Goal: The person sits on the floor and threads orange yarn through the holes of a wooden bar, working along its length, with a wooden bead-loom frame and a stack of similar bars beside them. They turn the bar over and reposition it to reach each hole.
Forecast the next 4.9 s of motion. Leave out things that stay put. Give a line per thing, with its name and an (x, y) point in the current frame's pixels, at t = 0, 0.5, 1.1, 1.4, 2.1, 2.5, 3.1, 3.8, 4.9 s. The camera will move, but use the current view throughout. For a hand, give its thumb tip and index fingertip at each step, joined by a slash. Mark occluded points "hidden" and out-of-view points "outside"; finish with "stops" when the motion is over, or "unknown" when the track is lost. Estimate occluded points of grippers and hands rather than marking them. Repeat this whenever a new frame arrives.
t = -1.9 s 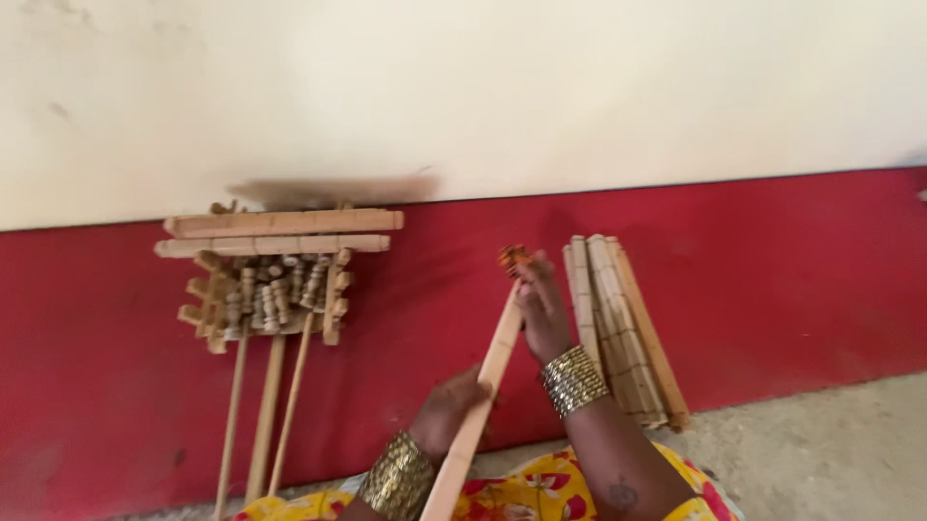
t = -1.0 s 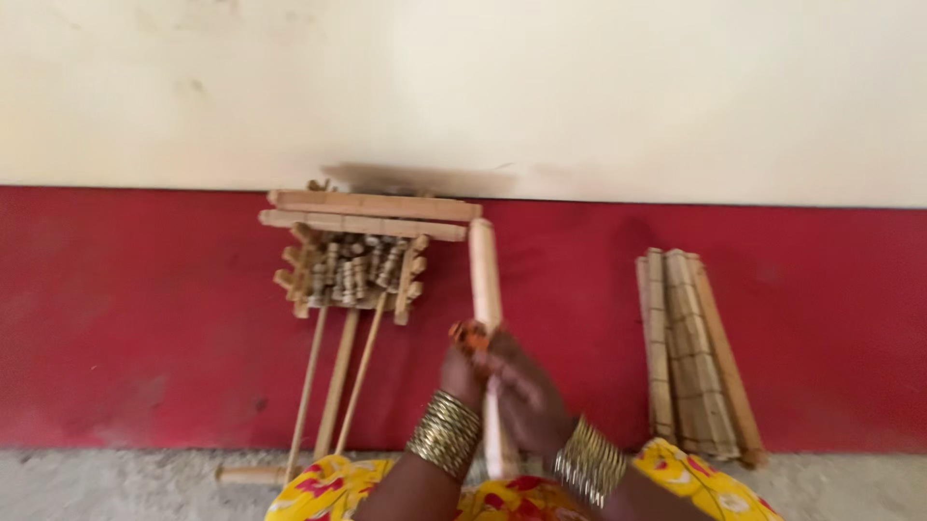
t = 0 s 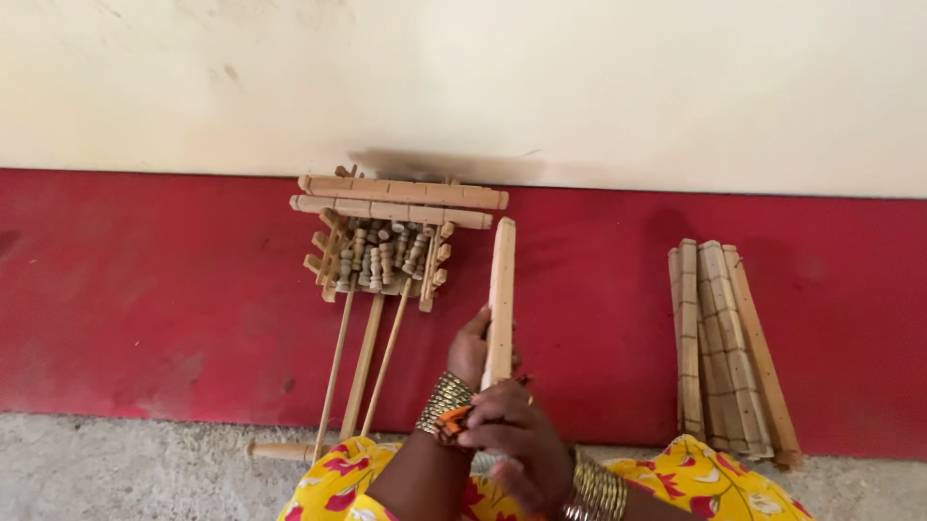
grooved wooden bar: (500, 340) (559, 370) (497, 329) (497, 332) (494, 335) (481, 333) (445, 312) (419, 294) (539, 391)
orange and black yarn wad: (453, 423) (550, 335) (579, 303) (560, 304) (503, 307) (544, 307) (545, 371) (524, 393) (557, 295)
left hand: (489, 302)/(511, 323) (544, 351)/(562, 368) (455, 310)/(499, 311) (458, 316)/(483, 310) (498, 335)/(488, 303) (486, 328)/(473, 299) (428, 313)/(436, 294) (416, 293)/(448, 293) (527, 336)/(556, 369)
right hand: (496, 459)/(473, 438) (586, 336)/(565, 332) (604, 296)/(589, 311) (541, 332)/(526, 316) (525, 330)/(506, 315) (554, 308)/(544, 299) (546, 318)/(531, 330) (518, 344)/(513, 362) (540, 322)/(551, 278)

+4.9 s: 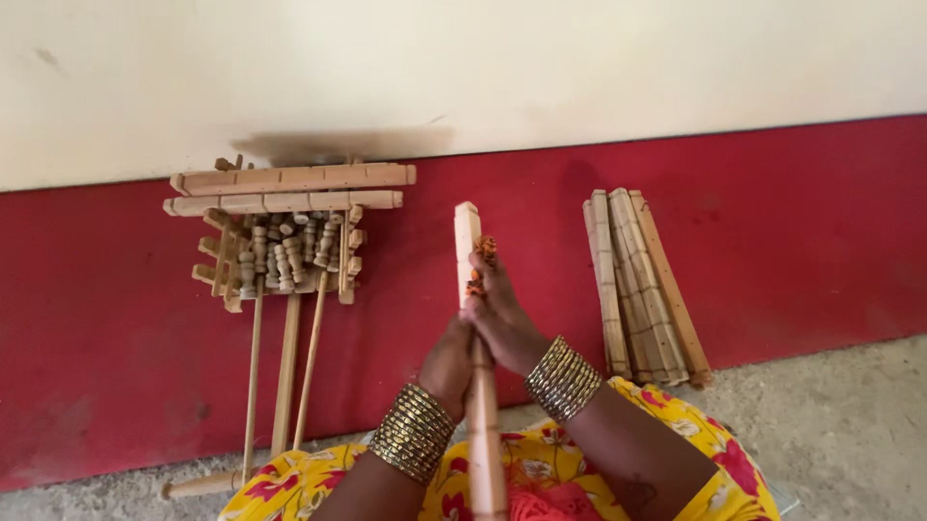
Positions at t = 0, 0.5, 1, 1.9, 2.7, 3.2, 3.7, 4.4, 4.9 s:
grooved wooden bar: (478, 362) (459, 357) (446, 354) (623, 270) (582, 274) stops
grooved wooden bar: (282, 203) (282, 203) (282, 203) (282, 203) (282, 203) (282, 203) (282, 203) (283, 202) (238, 196)
grooved wooden bar: (294, 179) (294, 179) (294, 179) (294, 179) (294, 179) (294, 179) (294, 179) (287, 173) (253, 179)
orange and black yarn wad: (482, 263) (447, 281) (435, 297) (617, 262) (593, 263) (444, 265) (414, 159) (416, 185) (428, 207)
left hand: (461, 309)/(494, 336) (431, 306)/(467, 314) (418, 311)/(446, 312) (602, 312)/(615, 323) (586, 305)/(584, 299) (406, 258)/(425, 252) (424, 246)/(435, 235) (423, 245)/(421, 245) (401, 227)/(393, 238)
right hand: (468, 293)/(475, 247) (454, 314)/(442, 271) (435, 342)/(440, 283) (600, 277)/(614, 241) (582, 266)/(589, 243) (434, 267)/(428, 242) (414, 180)/(387, 147) (425, 205)/(416, 167) (408, 222)/(412, 202)

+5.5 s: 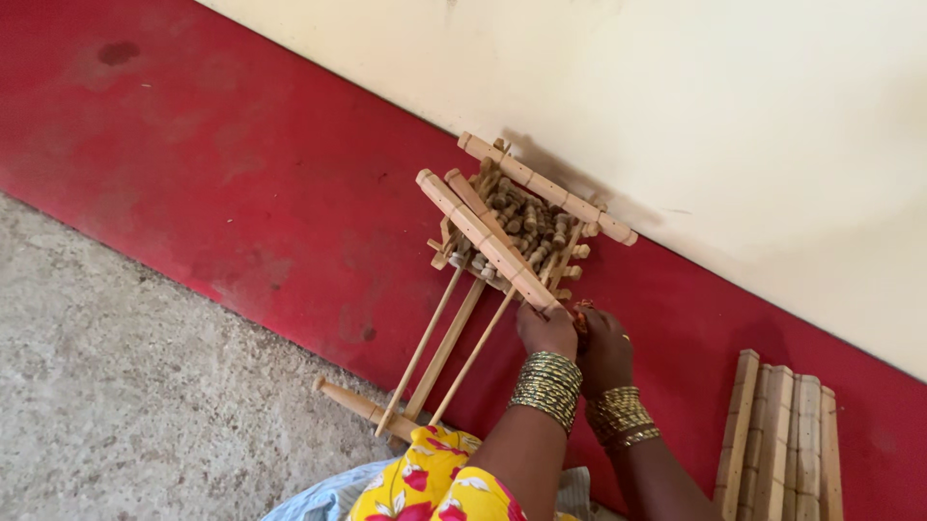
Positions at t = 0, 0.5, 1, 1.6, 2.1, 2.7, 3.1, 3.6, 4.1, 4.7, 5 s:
grooved wooden bar: (492, 246) (538, 275) (640, 384) (648, 396) (629, 441) (645, 418) (665, 434) (616, 411) (646, 424) (649, 417) (665, 425)
grooved wooden bar: (494, 230) (529, 277) stops
orange and black yarn wad: (581, 314) (680, 449) (586, 407) (592, 404) (611, 389) (603, 384) (643, 405) (623, 406) hidden hidden hidden
left hand: (558, 302)/(541, 292) (559, 309)/(544, 293) (590, 398)/(621, 420) (576, 406)/(600, 430) (587, 414)/(600, 430) (581, 383)/(568, 357) (588, 392)/(592, 358) (559, 373)/(559, 340) (551, 349)/(550, 350) (570, 335)/(575, 336) (566, 348)/(581, 317)
right hand: (570, 330)/(575, 302) (673, 426)/(668, 423) (612, 446)/(596, 431) (603, 453)/(586, 431) (621, 396)/(611, 378) (622, 380)/(602, 392) (686, 390)/(654, 378) (635, 389)/(620, 402) (583, 393)/(568, 376) (623, 375)/(597, 381) (587, 363)/(575, 354)

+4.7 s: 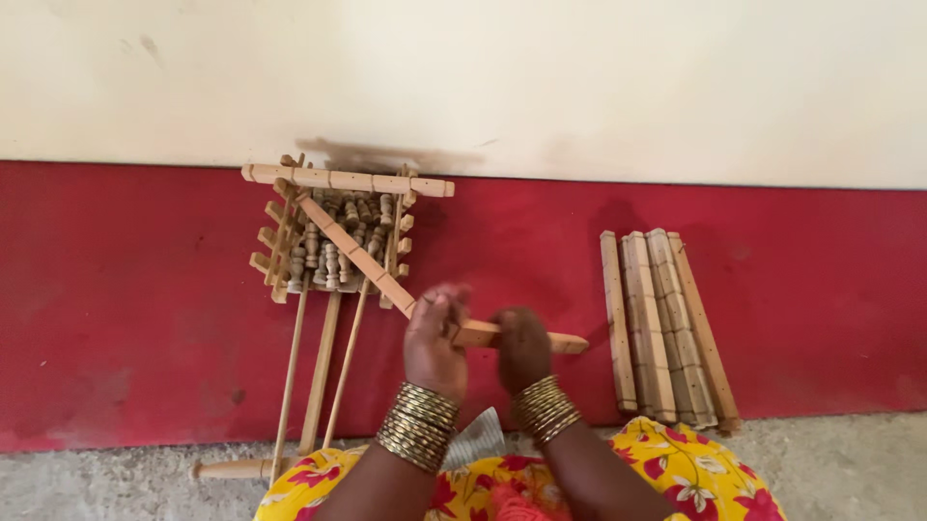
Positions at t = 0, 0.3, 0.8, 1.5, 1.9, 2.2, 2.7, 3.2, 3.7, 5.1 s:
grooved wooden bar: (507, 337) (518, 337) (496, 322) (441, 317) (459, 325) (467, 331) (493, 330) (486, 326) (482, 319) (486, 333)
left hand: (440, 297)/(445, 296) (448, 309)/(448, 276) (435, 284)/(427, 280) (393, 296)/(403, 301) (433, 305)/(432, 308) (379, 291)/(407, 307) (431, 293)/(451, 256) (444, 293)/(458, 253) (429, 286)/(454, 271) (464, 293)/(471, 300)
right hand: (507, 307)/(495, 322) (457, 316)/(450, 312) (523, 340)/(526, 319) (520, 324)/(521, 305) (481, 343)/(480, 322) (524, 346)/(516, 330) (463, 315)/(453, 297) (528, 303)/(518, 310) (511, 297)/(494, 314) (503, 327)/(496, 313)

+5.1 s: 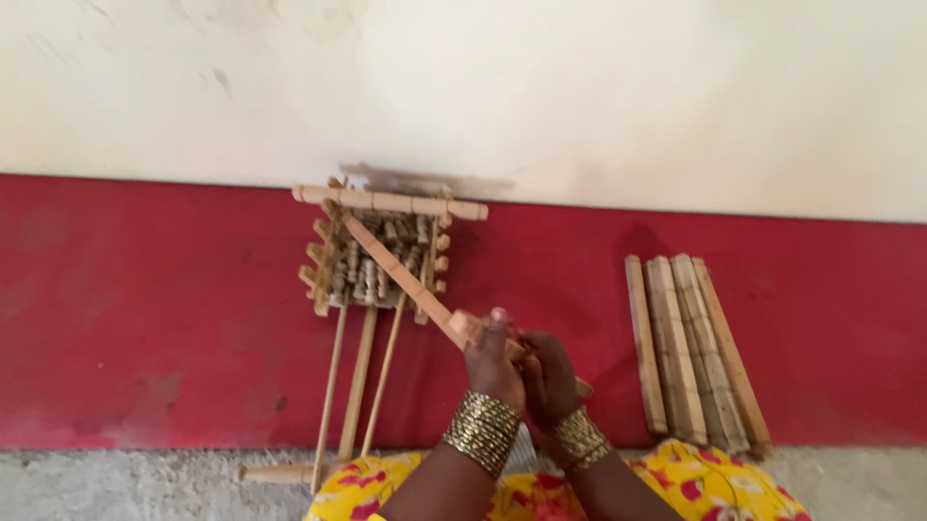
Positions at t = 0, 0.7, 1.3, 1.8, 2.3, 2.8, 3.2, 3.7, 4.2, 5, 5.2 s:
grooved wooden bar: (514, 352) (526, 370) (484, 359) (489, 350) (503, 338) (508, 322) (542, 332) (531, 335) (487, 327) (514, 346) (509, 344)
orange and black yarn wad: hidden hidden hidden (528, 375) (537, 376) (547, 377) (554, 378) hidden hidden (541, 386) (543, 391)
left hand: (494, 311)/(499, 319) (495, 345)/(507, 330) (472, 341)/(466, 324) (425, 309)/(465, 297) (471, 305)/(486, 281) (483, 301)/(474, 270) (554, 322)/(523, 282) (551, 326)/(558, 330) (468, 299)/(506, 308) (546, 336)/(535, 334) (536, 332)/(517, 334)
right hand: (533, 345)/(524, 333) (541, 368)/(530, 347) (527, 338)/(510, 337) (534, 337)/(518, 361) (521, 326)/(496, 325) (532, 309)/(500, 314) (559, 322)/(545, 328) (545, 370)/(555, 335) (557, 357)/(558, 334) (546, 337)/(524, 344) (554, 335)/(522, 329)

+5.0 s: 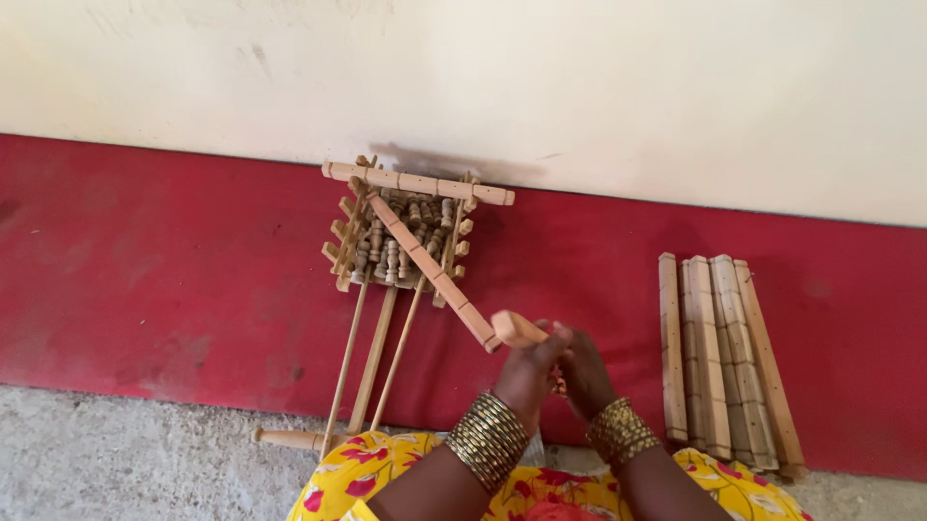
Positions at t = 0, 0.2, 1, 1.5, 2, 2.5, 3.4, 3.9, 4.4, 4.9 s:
grooved wooden bar: (532, 337) (527, 335) (536, 342) (533, 344) (537, 348) (538, 334) (543, 331) (542, 357) (522, 323) (538, 358)
orange and black yarn wad: (556, 381) (559, 386) (564, 369) (538, 348) (560, 371) hidden hidden hidden hidden hidden
left hand: (564, 331)/(554, 327) (554, 325)/(536, 325) (539, 327)/(524, 295) (512, 312)/(530, 282) (536, 323)/(524, 294) (571, 322)/(555, 305) (503, 295)/(538, 294) (529, 331)/(550, 331) (457, 283)/(471, 294) (516, 331)/(510, 332)
right hand: (564, 332)/(543, 336) (574, 330)/(543, 321) (583, 314)/(558, 321) (559, 338)/(527, 319) (579, 321)/(551, 337) (556, 321)/(536, 322) (599, 360)/(608, 331) (547, 371)/(550, 349) (590, 352)/(593, 329) (528, 367)/(528, 333)

